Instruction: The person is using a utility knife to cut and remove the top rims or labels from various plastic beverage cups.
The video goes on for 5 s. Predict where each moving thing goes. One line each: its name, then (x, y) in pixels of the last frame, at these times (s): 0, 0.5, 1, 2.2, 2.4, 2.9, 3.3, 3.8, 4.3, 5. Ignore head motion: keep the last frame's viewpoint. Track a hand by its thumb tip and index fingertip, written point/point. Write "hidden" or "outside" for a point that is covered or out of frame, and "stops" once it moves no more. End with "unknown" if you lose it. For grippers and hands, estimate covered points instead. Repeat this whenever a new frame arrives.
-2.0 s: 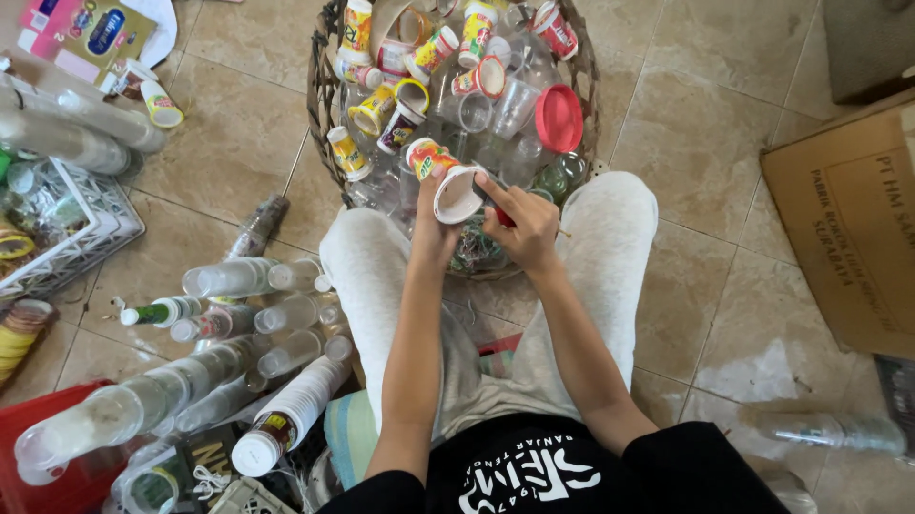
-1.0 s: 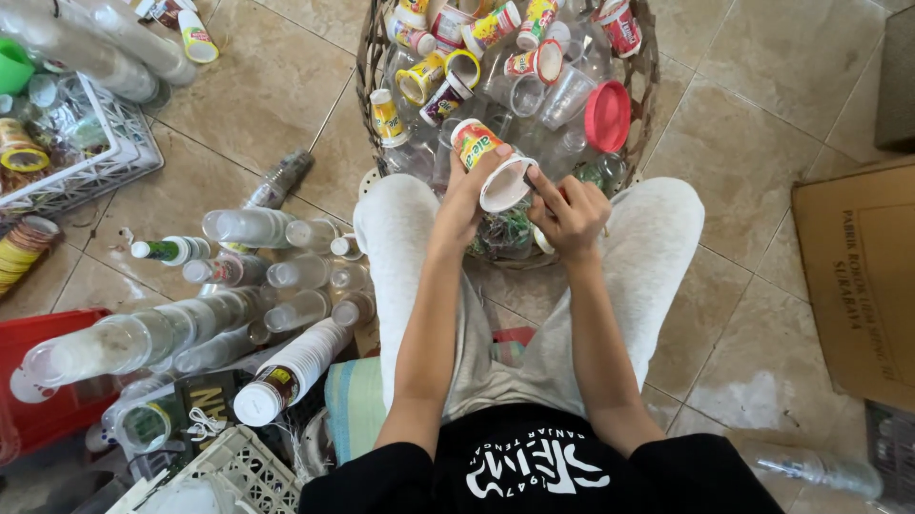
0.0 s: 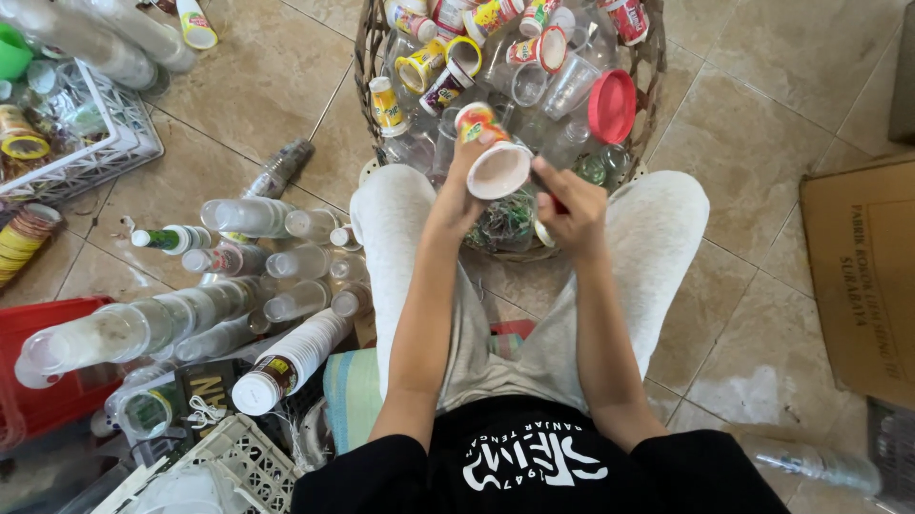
orange and yellow printed plastic cup: (490, 150) (501, 138) (500, 140) (482, 143) (479, 141) (483, 133) (484, 128) (485, 142) (490, 143) (492, 147)
red utility knife: (555, 197) (521, 200) (528, 195) (556, 207) (551, 211) (551, 217) (558, 213) (536, 202) (537, 200) (541, 208)
left hand: (488, 137)/(480, 126) (509, 135)/(500, 120) (524, 149)/(491, 134) (465, 130)/(483, 120) (459, 128)/(476, 113) (479, 140)/(482, 99) (479, 139)/(478, 100) (500, 147)/(484, 111) (498, 158)/(487, 104) (500, 141)/(503, 112)
right hand: (540, 195)/(535, 160) (505, 198)/(499, 167) (513, 190)/(509, 160) (589, 168)/(564, 185) (592, 157)/(573, 212) (572, 173)/(549, 131) (573, 169)/(566, 119) (523, 198)/(533, 150) (521, 194)/(522, 158) (524, 205)/(517, 174)

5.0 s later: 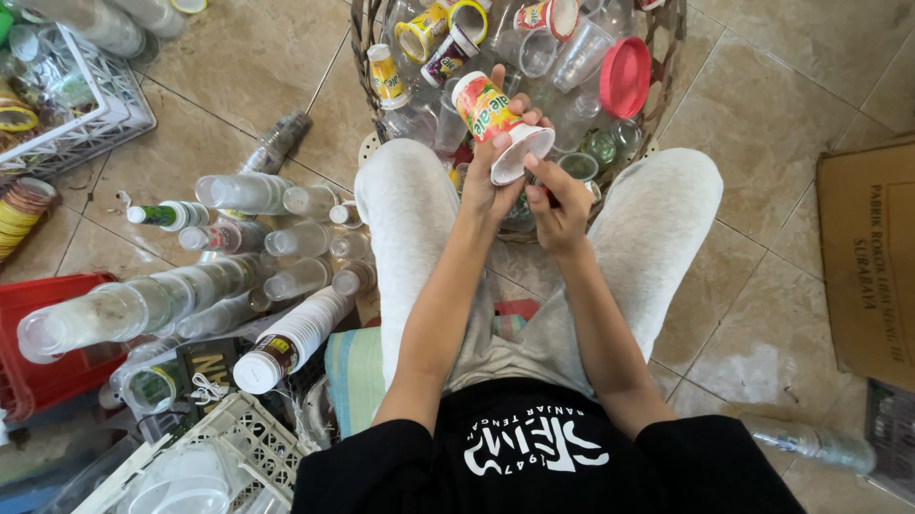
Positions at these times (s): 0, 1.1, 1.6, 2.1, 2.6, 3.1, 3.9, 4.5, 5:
red utility knife: (549, 190) (537, 190) (537, 190) (532, 184) (533, 184) hidden hidden hidden hidden
left hand: (508, 116)/(512, 85) (509, 128)/(499, 78) (500, 101)/(522, 87) (499, 96)/(520, 87) (504, 97)/(522, 91) (526, 105)/(505, 93) (520, 121)/(487, 97) (516, 130)/(485, 92) (532, 135)/(492, 92)
right hand: (531, 186)/(525, 153) (513, 184)/(500, 162) (510, 180)/(500, 156) (506, 179)/(497, 147) (508, 176)/(500, 142) (523, 160)/(517, 124) (525, 160)/(522, 129) (524, 157)/(522, 128) (543, 144)/(547, 109)

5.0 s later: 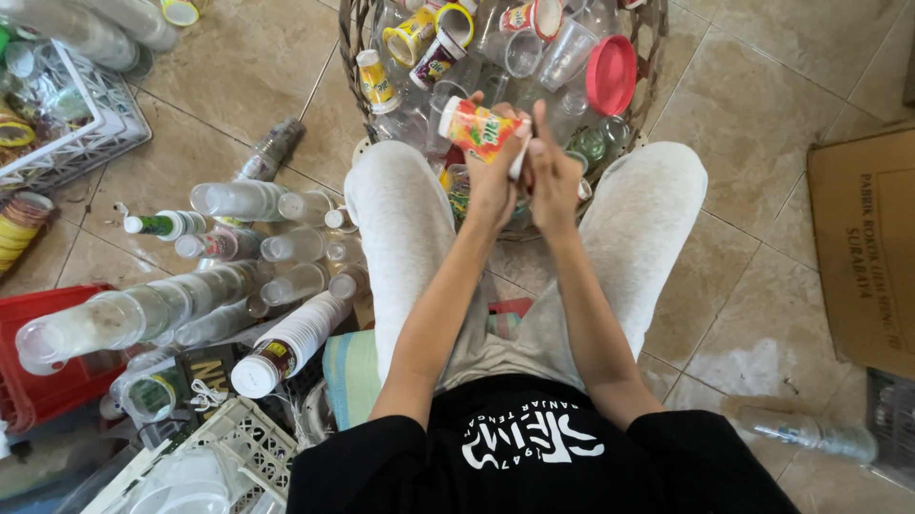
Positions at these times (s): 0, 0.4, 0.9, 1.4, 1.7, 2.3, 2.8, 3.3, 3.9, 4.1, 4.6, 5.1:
orange and yellow printed plastic cup: (485, 133) (480, 125) (482, 125) (487, 128) (487, 128) (484, 120) (480, 122) (471, 129) (480, 128) (481, 129) (497, 131) (431, 117)
red utility knife: hidden hidden (525, 181) (531, 185) (530, 185) (536, 179) (518, 180) (519, 180) (520, 180) (519, 181) (538, 189) (573, 174)
left hand: (522, 139)/(481, 98) (508, 123)/(475, 94) (511, 127)/(481, 92) (522, 127)/(485, 93) (524, 128)/(485, 97) (507, 110)/(476, 89) (508, 127)/(480, 93) (504, 129)/(471, 100) (509, 130)/(481, 105) (511, 126)/(477, 108) (524, 131)/(489, 113) (448, 109)/(426, 90)
right hand: (533, 148)/(536, 113) (520, 153)/(518, 123) (526, 154)/(520, 124) (537, 143)/(536, 108) (536, 141)/(537, 109) (544, 133)/(545, 100) (517, 150)/(517, 119) (518, 159)/(509, 128) (522, 149)/(518, 120) (520, 148)/(519, 120) (546, 119)/(550, 88) (607, 127)/(586, 104)

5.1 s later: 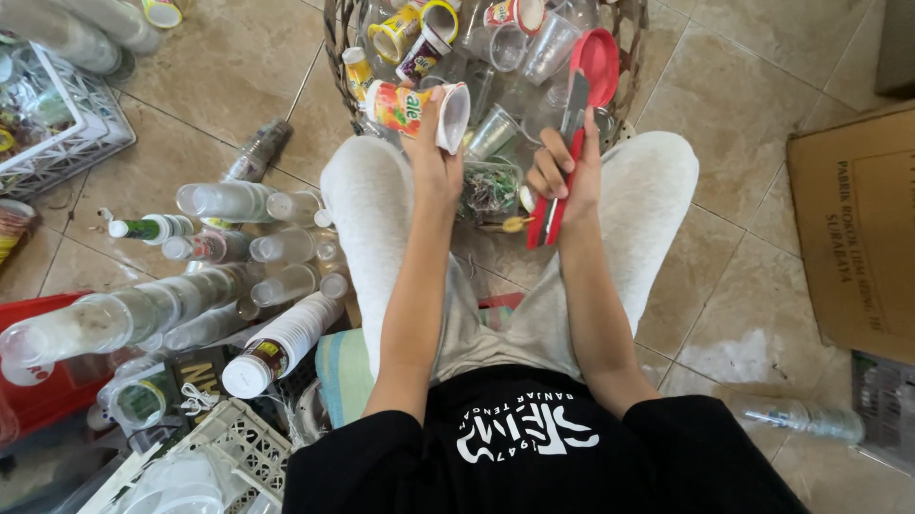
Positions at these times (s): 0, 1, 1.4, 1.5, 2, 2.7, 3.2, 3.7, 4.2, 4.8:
orange and yellow printed plastic cup: (417, 111) (440, 110) (443, 111) (444, 109) (449, 112) (478, 98) (459, 107) (465, 102) (461, 98) (460, 114)
red utility knife: (560, 164) (572, 167) (556, 183) (554, 185) (546, 187) (534, 175) (518, 161) (538, 162) (546, 162) (522, 173)
left hand: (434, 102)/(412, 84) (461, 107)/(434, 87) (461, 107)/(438, 79) (459, 107)/(439, 79) (457, 106)/(443, 77) (453, 101)/(492, 78) (427, 91)/(462, 75) (440, 92)/(473, 76) (442, 94)/(465, 62) (427, 92)/(455, 76)
right hand: (592, 117)/(572, 94) (618, 119)/(560, 93) (599, 130)/(603, 77) (588, 131)/(593, 79) (547, 136)/(544, 94) (531, 138)/(533, 94) (501, 159)/(520, 96) (515, 148)/(535, 94) (523, 146)/(540, 93) (501, 176)/(518, 110)

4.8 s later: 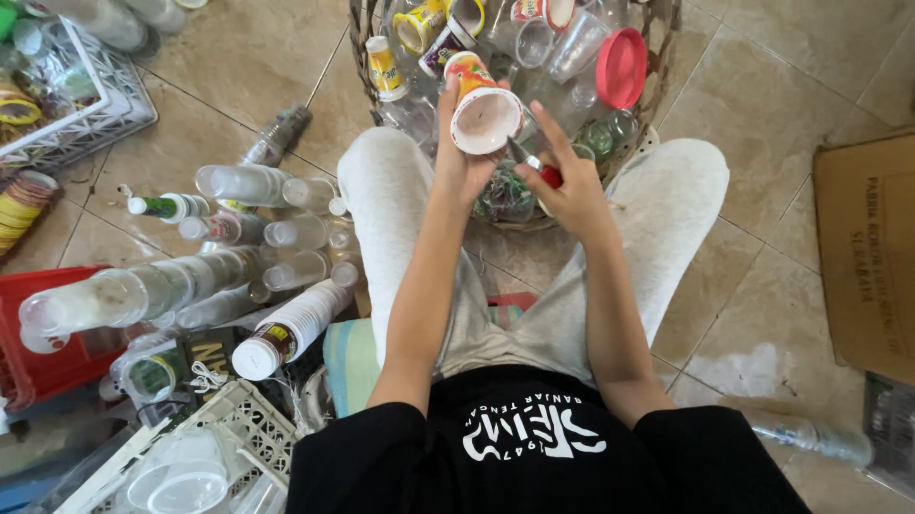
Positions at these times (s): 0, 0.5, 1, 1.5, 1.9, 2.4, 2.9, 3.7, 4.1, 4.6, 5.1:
orange and yellow printed plastic cup: (480, 106) (496, 120) (488, 117) (444, 99) (305, 161) (294, 217) (326, 225) hidden hidden hidden hidden
red utility knife: (540, 168) (573, 150) (539, 166) (623, 145) (584, 192) (519, 227) (517, 221) (583, 160) (649, 110) (626, 106) (628, 109)
left hand: (449, 82)/(478, 67) (480, 90)/(500, 86) (468, 88)/(486, 82) (408, 81)/(438, 65) (303, 157)/(272, 147) (316, 213)/(282, 215) (341, 230)/(317, 225) (286, 144)/(241, 135) (441, 43)/(410, 5) (515, 66)/(508, 43) (495, 97)/(491, 72)
right hand: (519, 171)/(540, 104) (545, 137)/(589, 78) (516, 171)/(526, 118) (606, 129)/(646, 78) (591, 141)/(629, 91) (522, 193)/(544, 130) (516, 178)/(529, 122) (580, 103)/(595, 43) (656, 41)/outside (621, 63)/(636, 34) (633, 52)/(639, 22)

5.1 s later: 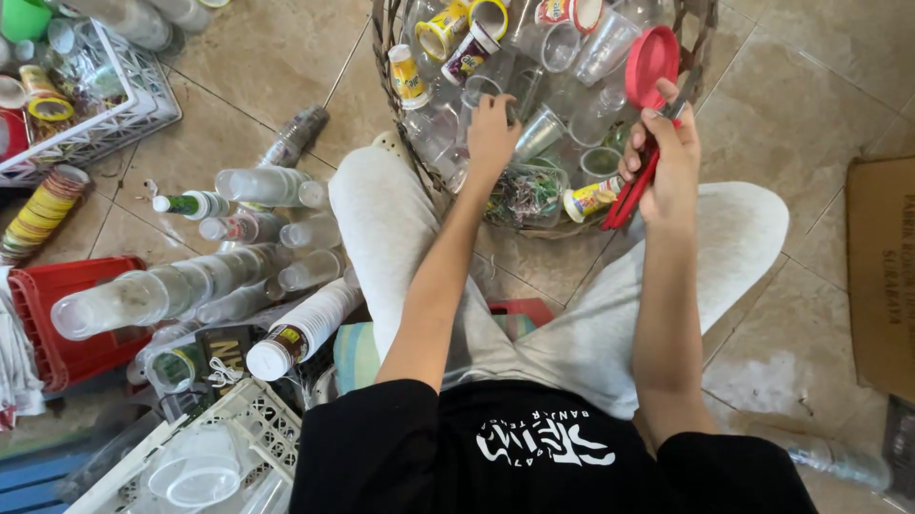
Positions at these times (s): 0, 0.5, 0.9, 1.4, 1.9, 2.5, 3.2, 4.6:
red utility knife: (643, 168) (644, 163) (651, 172) (652, 169) (607, 172) (609, 176) (584, 161) (557, 154)
clear plastic cup: hidden hidden (480, 110) (488, 85) (546, 66) (576, 76) (505, 116) (504, 117)
left hand: (514, 126)/(511, 101) (492, 118)/(474, 108) (487, 123)/(472, 117) (479, 110)/(472, 92) (537, 131)/(536, 100) (567, 150)/(548, 120) (494, 82)/(484, 50) (473, 75)/(474, 72)
right hand: (651, 114)/(660, 82) (649, 115)/(656, 87) (664, 119)/(674, 89) (658, 118)/(668, 87) (574, 135)/(619, 84) (588, 143)/(639, 86) (522, 167)/(556, 119) (502, 153)/(544, 102)

